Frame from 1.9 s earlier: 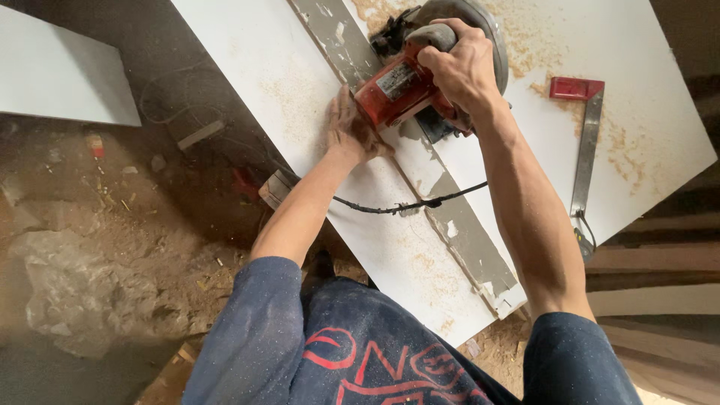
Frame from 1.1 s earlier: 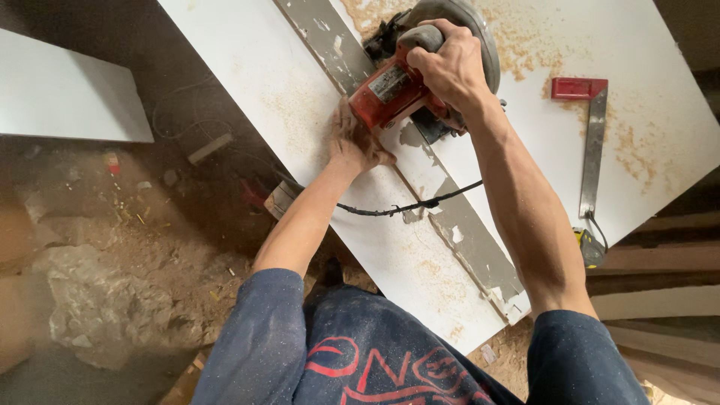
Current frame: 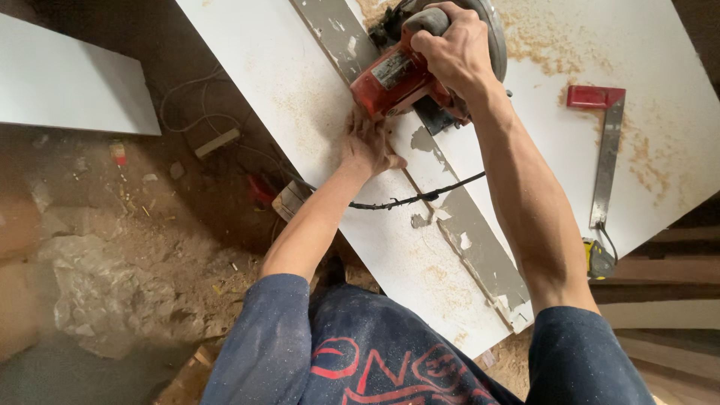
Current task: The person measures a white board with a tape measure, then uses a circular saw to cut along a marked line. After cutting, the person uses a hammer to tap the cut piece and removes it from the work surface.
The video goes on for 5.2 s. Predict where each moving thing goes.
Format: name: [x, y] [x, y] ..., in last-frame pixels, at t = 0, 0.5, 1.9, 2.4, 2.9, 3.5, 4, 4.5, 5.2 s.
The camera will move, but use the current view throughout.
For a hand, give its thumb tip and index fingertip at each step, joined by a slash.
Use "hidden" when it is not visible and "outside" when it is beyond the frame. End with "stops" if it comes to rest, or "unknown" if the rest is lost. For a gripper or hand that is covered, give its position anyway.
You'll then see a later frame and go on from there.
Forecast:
red and grey circular saw: [423, 62] [421, 54] [418, 40] [413, 42] [415, 33] [415, 33] [414, 49] [413, 42] [400, 26]
dark claw hammer: hidden hidden outside outside outside [551, 23] [566, 60] stops
left hand: [406, 165]/[380, 104] [407, 165]/[380, 107] [406, 164]/[380, 98] [399, 161]/[377, 108] [351, 91]/[334, 36] [353, 84]/[337, 37] [334, 88]/[343, 37] [348, 94]/[343, 38] [346, 91]/[344, 38]
right hand: [421, 38]/[420, 15] [418, 32]/[414, 10] [406, 20]/outside outside outside [551, 35]/[543, 39] [409, 4]/outside [406, 2]/outside outside

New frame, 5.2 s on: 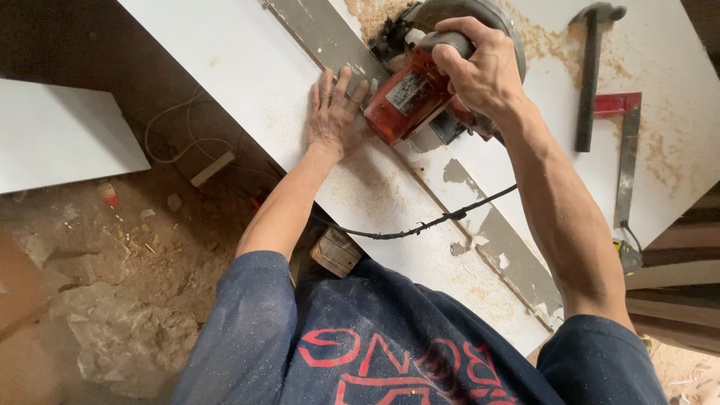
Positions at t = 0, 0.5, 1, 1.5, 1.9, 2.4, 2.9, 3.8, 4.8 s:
red and grey circular saw: [436, 77] [426, 64] [416, 49] [407, 34] [404, 28] [393, 14] outside outside outside
left hand: [372, 132]/[365, 80] [383, 125]/[362, 81] [382, 128]/[363, 76] [379, 131]/[354, 78] [380, 131]/[359, 82] [383, 129]/[364, 77] [382, 128]/[365, 75] [383, 137]/[367, 85] [303, 43]/outside
right hand: [443, 52]/[440, 28] [429, 25]/[423, 9] [415, 9]/outside outside outside outside outside outside outside

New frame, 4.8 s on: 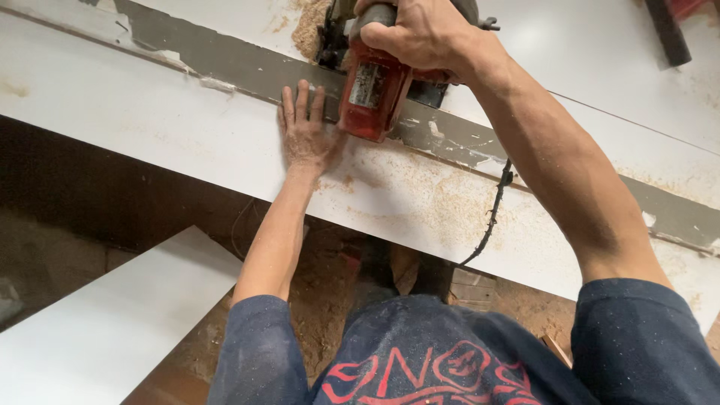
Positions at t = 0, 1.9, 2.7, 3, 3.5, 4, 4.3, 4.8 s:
red and grey circular saw: [394, 54] [359, 57] [335, 35] [333, 27] [320, 19] [302, 14] [294, 12] [264, 4]
left hand: [348, 125]/[318, 88] [357, 236]/[336, 206] [264, 79]/[202, 46] stops
right hand: [371, 33]/[363, 16] [314, 9]/outside [330, 25]/[324, 7] [323, 18]/outside [305, 13]/outside [278, 5]/outside outside outside

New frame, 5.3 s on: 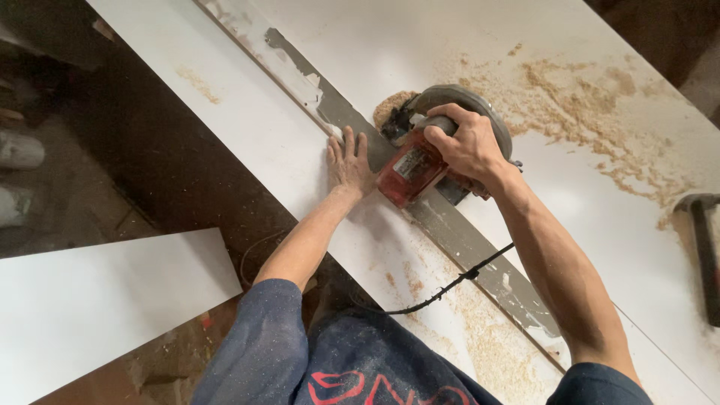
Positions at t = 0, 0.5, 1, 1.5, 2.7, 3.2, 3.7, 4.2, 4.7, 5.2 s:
red and grey circular saw: [439, 146] [428, 139] [423, 133] [414, 123] [386, 94] [373, 86] [363, 80] [356, 77] [340, 64] [338, 59]
left hand: [389, 170]/[359, 133] [380, 176]/[360, 133] [384, 177]/[361, 136] [386, 176]/[361, 133] [396, 175]/[367, 131] [395, 176]/[362, 138] [378, 179]/[358, 142] [310, 108]/[291, 66] stops
right hand: [433, 132]/[434, 116] [422, 121]/[423, 105] [411, 113]/[414, 97] [404, 103]/[405, 88] [372, 70]/[373, 56] [359, 59]/[362, 46] [355, 54]/[360, 40] [351, 53]/[355, 43] [342, 46]/[347, 33] [334, 35]/[339, 23]

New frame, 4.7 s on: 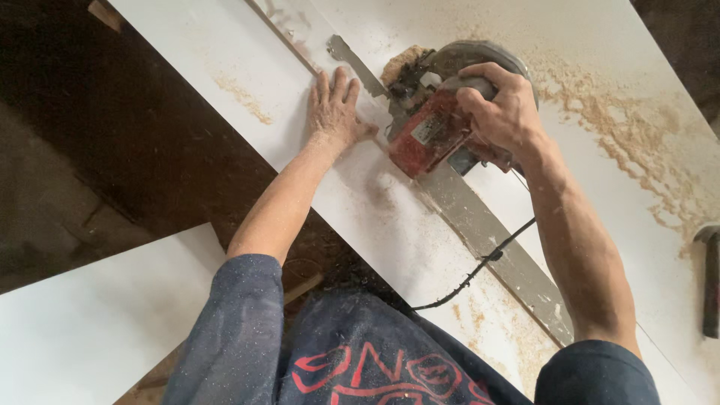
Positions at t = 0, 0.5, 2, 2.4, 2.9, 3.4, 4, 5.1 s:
red and grey circular saw: [456, 113] [452, 105] [408, 55] [407, 41] [405, 33] [390, 19] outside outside
left hand: [377, 133]/[354, 79] [376, 132]/[352, 79] [364, 123]/[351, 79] [373, 133]/[354, 88] stops
right hand: [469, 97]/[465, 76] [458, 81]/[457, 62] [408, 22]/[408, 3] [400, 12]/outside [387, 0]/outside outside outside outside

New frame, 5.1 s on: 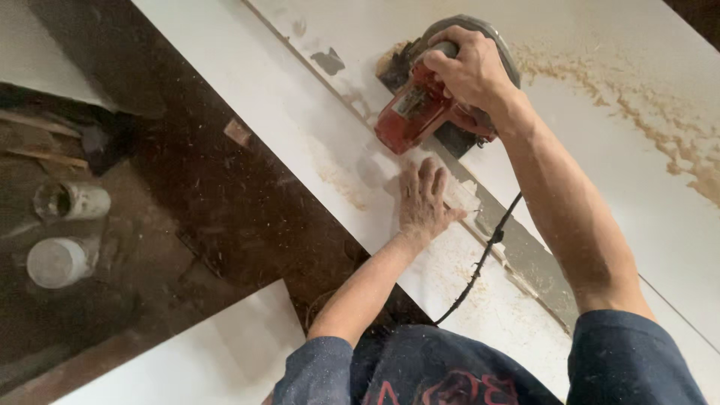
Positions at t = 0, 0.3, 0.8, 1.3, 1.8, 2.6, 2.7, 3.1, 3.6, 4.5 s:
red and grey circular saw: [442, 88] [448, 76] [441, 60] [430, 51] [422, 45] [392, 17] [388, 13] outside outside outside
left hand: [464, 213]/[443, 167] [417, 197]/[409, 156] [361, 104]/[332, 57] [360, 99]/[331, 53] [360, 103]/[332, 54] [354, 98]/[333, 57] [354, 98]/[333, 57] [354, 97]/[330, 46] [358, 93]/[335, 62] [359, 97]/[327, 44]
right hand: [434, 54]/[437, 41] [434, 57]/[435, 42] [432, 56]/[433, 41] [424, 48]/[426, 33] [409, 34]/[411, 19] outside outside outside outside outside

